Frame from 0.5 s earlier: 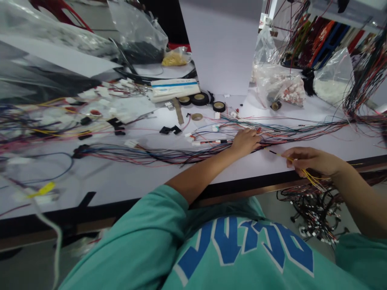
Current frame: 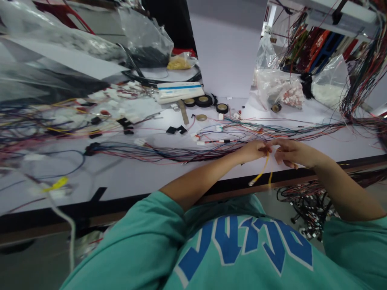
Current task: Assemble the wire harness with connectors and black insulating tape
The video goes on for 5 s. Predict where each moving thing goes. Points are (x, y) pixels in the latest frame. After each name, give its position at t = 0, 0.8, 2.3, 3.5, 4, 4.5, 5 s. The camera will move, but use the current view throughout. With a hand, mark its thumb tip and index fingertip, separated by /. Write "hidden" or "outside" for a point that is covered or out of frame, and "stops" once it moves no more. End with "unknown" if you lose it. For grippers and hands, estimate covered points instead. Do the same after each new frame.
multicolored wire harness with black connector: (203, 153) (203, 153) (197, 152) (233, 147) (210, 150) (220, 147) (191, 152)
yellow wire: (266, 163) (271, 144) (250, 143) (240, 135) (224, 131) (237, 126) (233, 129)
left hand: (265, 155)/(272, 155) (261, 154)/(264, 151) (250, 153)/(250, 148) (225, 145)/(224, 140) (140, 137)/(145, 139) (97, 135)/(100, 137) (83, 126)/(68, 130)
right hand: (274, 157)/(264, 149) (295, 120)/(291, 123) (259, 146)/(261, 144) (260, 138)/(260, 139) (261, 136)/(260, 138) (262, 133)/(264, 136) (133, 132)/(118, 111)

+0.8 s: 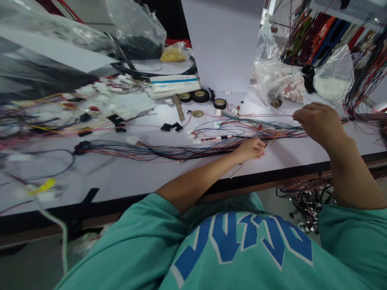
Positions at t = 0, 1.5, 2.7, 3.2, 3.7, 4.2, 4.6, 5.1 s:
multicolored wire harness with black connector: (197, 151) (194, 150) (232, 144) (208, 147) (218, 144) (188, 150) (166, 148) (172, 149)
yellow wire: (271, 141) (249, 141) (239, 132) (221, 128) (235, 122) (231, 126) (238, 124) (233, 124)
left hand: (260, 151)/(264, 148) (249, 151)/(249, 146) (223, 143)/(222, 138) (132, 135)/(137, 137) (86, 133)/(88, 135) (68, 123)/(51, 127) (62, 132)/(74, 138) (65, 133)/(76, 133)
right hand: (296, 116)/(292, 120) (258, 143)/(261, 141) (259, 135)/(259, 136) (260, 133)/(260, 134) (262, 129)/(264, 133) (124, 129)/(106, 107) (98, 125)/(97, 126) (104, 122)/(106, 124)

